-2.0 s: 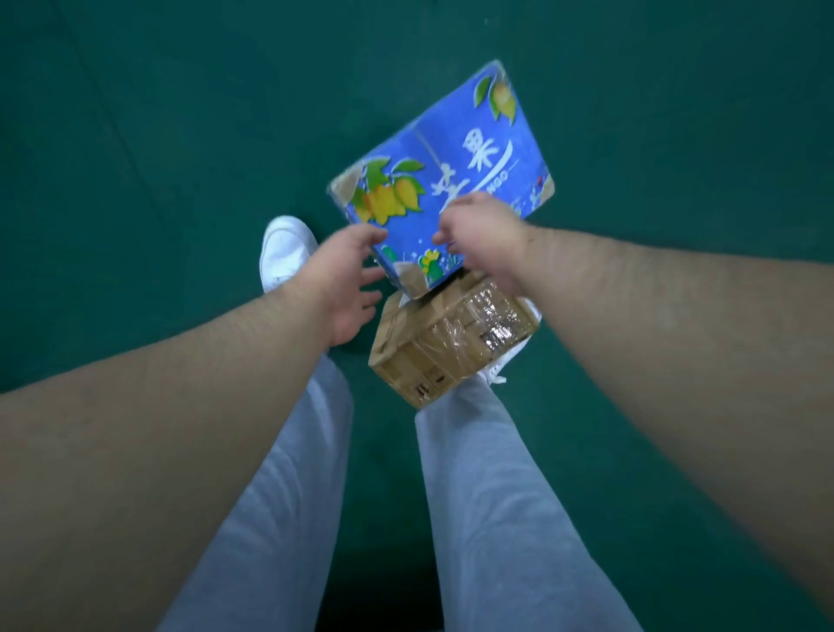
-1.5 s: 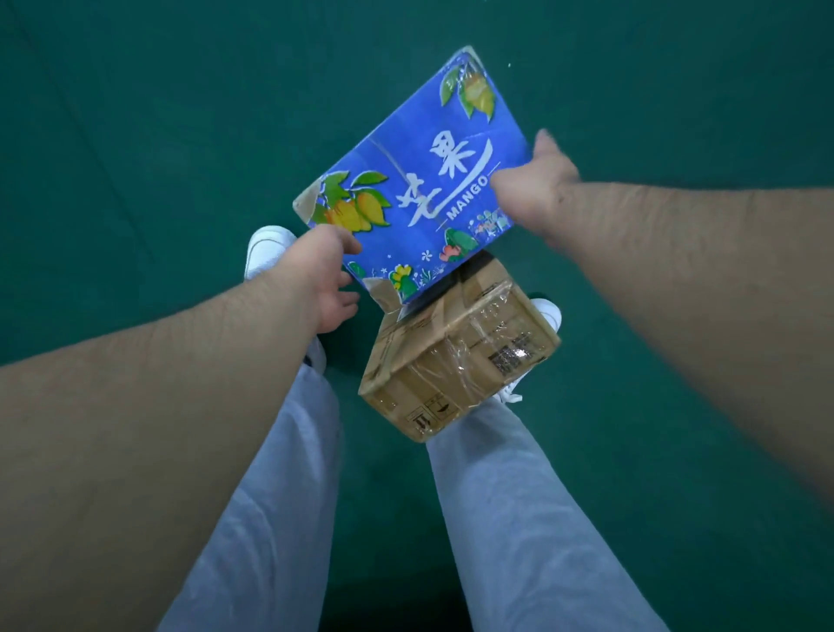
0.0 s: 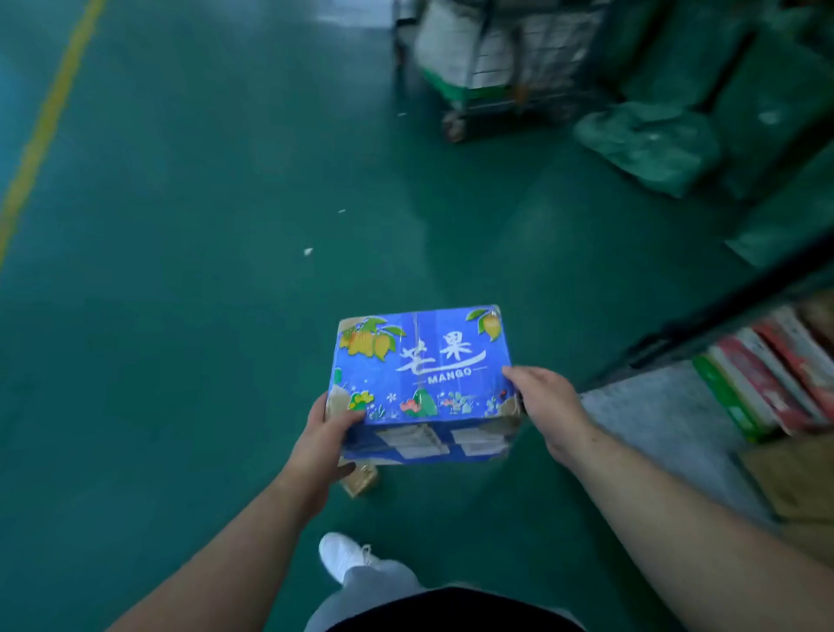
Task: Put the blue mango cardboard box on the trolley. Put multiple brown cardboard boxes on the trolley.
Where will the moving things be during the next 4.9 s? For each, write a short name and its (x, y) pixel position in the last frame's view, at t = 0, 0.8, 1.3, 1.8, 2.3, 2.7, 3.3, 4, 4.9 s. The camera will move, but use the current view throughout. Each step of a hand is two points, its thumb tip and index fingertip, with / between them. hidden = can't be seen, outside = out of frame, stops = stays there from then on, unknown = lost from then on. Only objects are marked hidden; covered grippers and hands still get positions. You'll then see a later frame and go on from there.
blue mango cardboard box: (424, 383) outside outside outside outside outside outside outside outside
left hand: (362, 414)/(353, 390) outside outside outside outside outside outside outside outside
right hand: (505, 375)/(496, 394) outside outside outside outside outside outside outside outside

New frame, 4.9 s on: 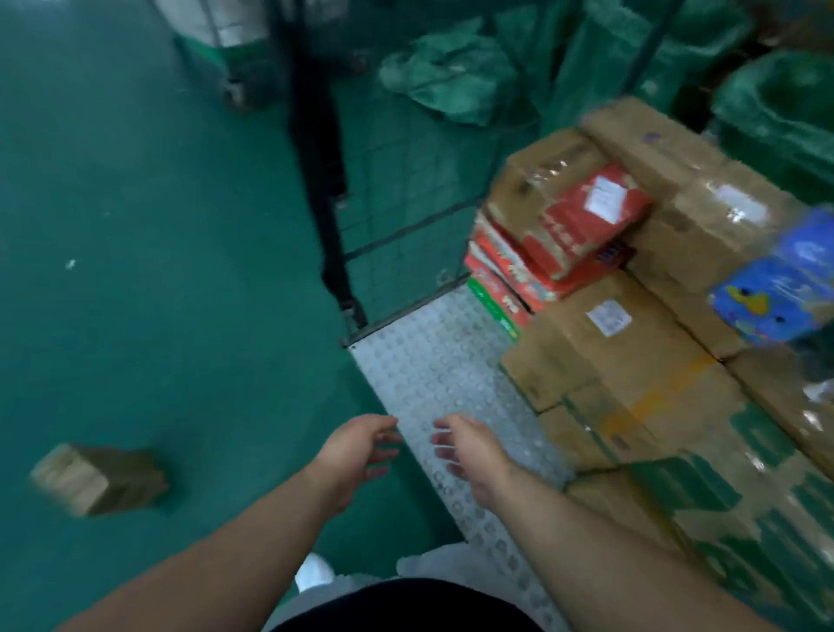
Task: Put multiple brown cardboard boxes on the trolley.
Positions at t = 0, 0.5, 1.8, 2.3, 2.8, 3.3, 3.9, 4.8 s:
flat brown SF box with white label: (100, 478) (100, 478) (100, 478) (97, 485) (87, 484) outside outside (397, 384)
left hand: (393, 421)/(398, 425) outside/(17, 593) outside (49, 542)/(90, 529) (30, 528)/(59, 516) outside outside (338, 354)/(342, 373)
right hand: (442, 424)/(431, 429) (115, 514)/(114, 524) outside (14, 480)/(42, 467) (6, 476)/(39, 475) outside (6, 393)/(1, 421) (426, 434)/(413, 437)

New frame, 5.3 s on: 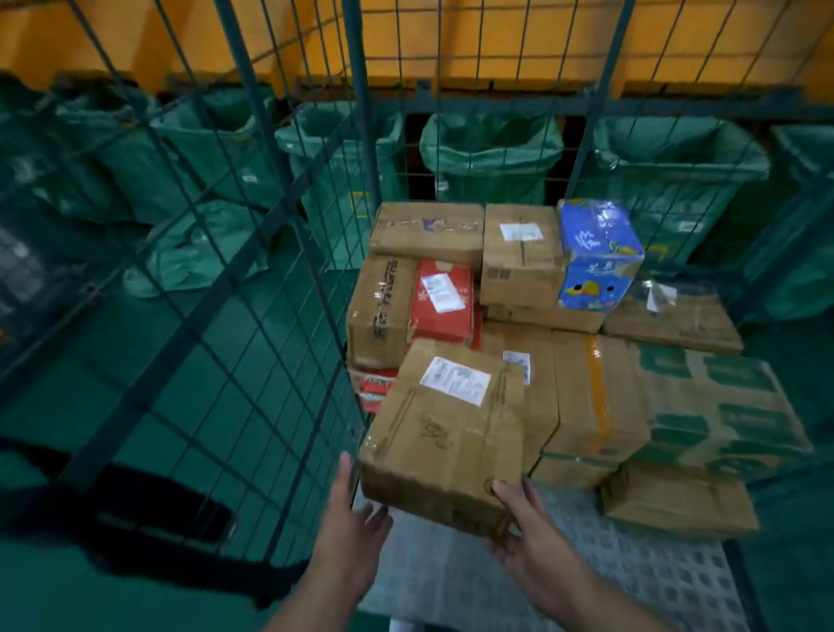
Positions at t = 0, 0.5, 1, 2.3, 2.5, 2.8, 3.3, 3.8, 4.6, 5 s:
flat brown SF box with white label: (446, 434) (438, 311) (414, 276) (423, 260) (423, 260) hidden hidden hidden hidden hidden
left hand: (362, 451)/(372, 470) (409, 331)/(392, 337) (367, 270)/(354, 284) (483, 438)/(483, 449) (529, 494)/(528, 501) (632, 607)/(615, 619) outside outside unknown
right hand: (486, 488)/(504, 470) (463, 342)/(457, 361) (466, 306)/(467, 301) (510, 441)/(501, 446) (592, 530)/(583, 532) outside outside outside unknown

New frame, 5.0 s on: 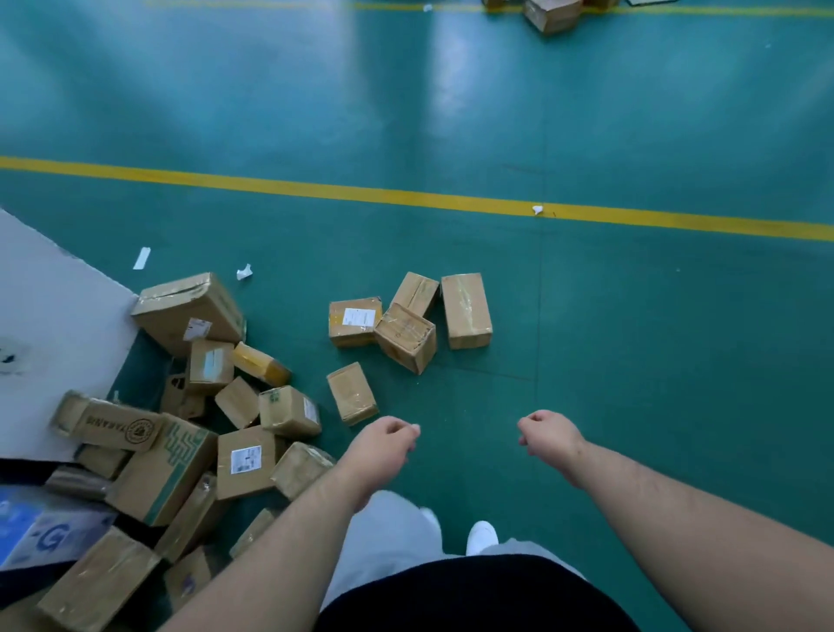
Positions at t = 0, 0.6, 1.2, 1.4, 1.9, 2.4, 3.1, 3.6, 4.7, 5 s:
long plain brown box with clear tape: (467, 310) (467, 310) (467, 310) (467, 310) (463, 304) (472, 289) (404, 170) (279, 271) hidden hidden
left hand: (414, 424)/(417, 436) (370, 278)/(373, 289) (445, 315)/(444, 324) (460, 321)/(460, 327) (457, 333)/(456, 334) (460, 259)/(460, 267) (375, 136)/(388, 156) (267, 277)/(292, 285) unknown
right hand: (532, 428)/(528, 440) (464, 302)/(462, 310) (474, 327)/(470, 333) (491, 329)/(491, 337) (485, 329)/(487, 329) (496, 265)/(496, 274) (439, 130)/(434, 156) (306, 205)/(316, 243) unknown

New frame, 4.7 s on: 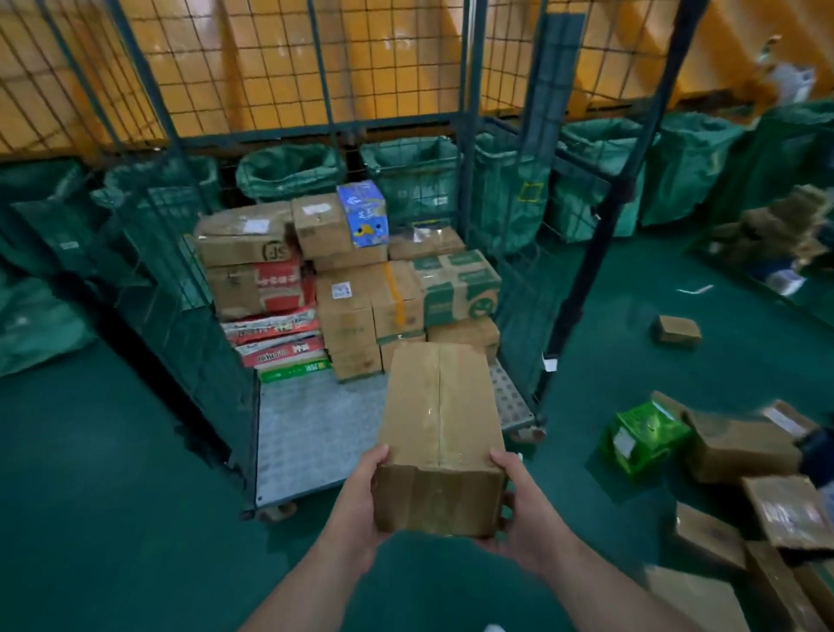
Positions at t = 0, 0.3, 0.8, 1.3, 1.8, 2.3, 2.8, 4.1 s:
long plain brown box with clear tape: (439, 437) (462, 338) (449, 282) (434, 225) (433, 219) (411, 213) (406, 214) hidden
left hand: (392, 442)/(407, 454) (424, 348)/(430, 361) (421, 289)/(422, 313) (419, 234)/(426, 246) (413, 231)/(425, 252) (407, 225)/(408, 232) (411, 244)/(413, 253) (534, 375)/(531, 384)
right hand: (490, 449)/(478, 464) (498, 350)/(486, 371) (476, 290)/(470, 310) (459, 232)/(445, 251) (451, 231)/(453, 240) (427, 214)/(426, 229) (424, 233)/(425, 245) (580, 415)/(563, 415)

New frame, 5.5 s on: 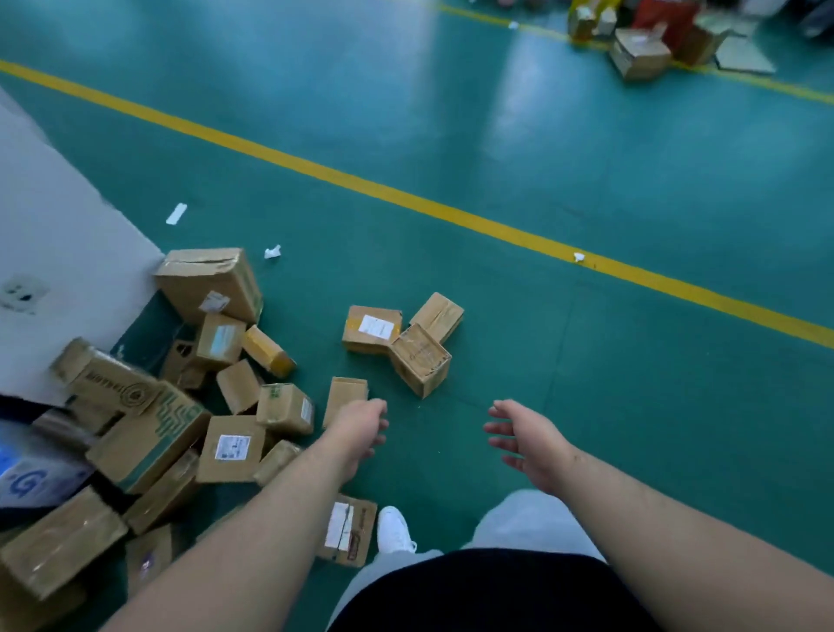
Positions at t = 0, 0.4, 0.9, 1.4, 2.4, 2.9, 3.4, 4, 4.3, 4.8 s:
brown box with orange logo: (420, 360) (420, 360) (420, 360) (423, 363) (411, 351) (390, 422) outside outside outside hidden
left hand: (381, 407)/(387, 416) (423, 340)/(427, 349) (426, 329)/(425, 338) (413, 331)/(406, 324) (394, 327)/(396, 334) (392, 452)/(380, 454) outside outside unknown
right hand: (496, 406)/(485, 417) (503, 339)/(494, 352) (478, 327)/(475, 336) (449, 365)/(452, 371) (433, 295)/(441, 306) (400, 364)/(403, 371) outside outside unknown

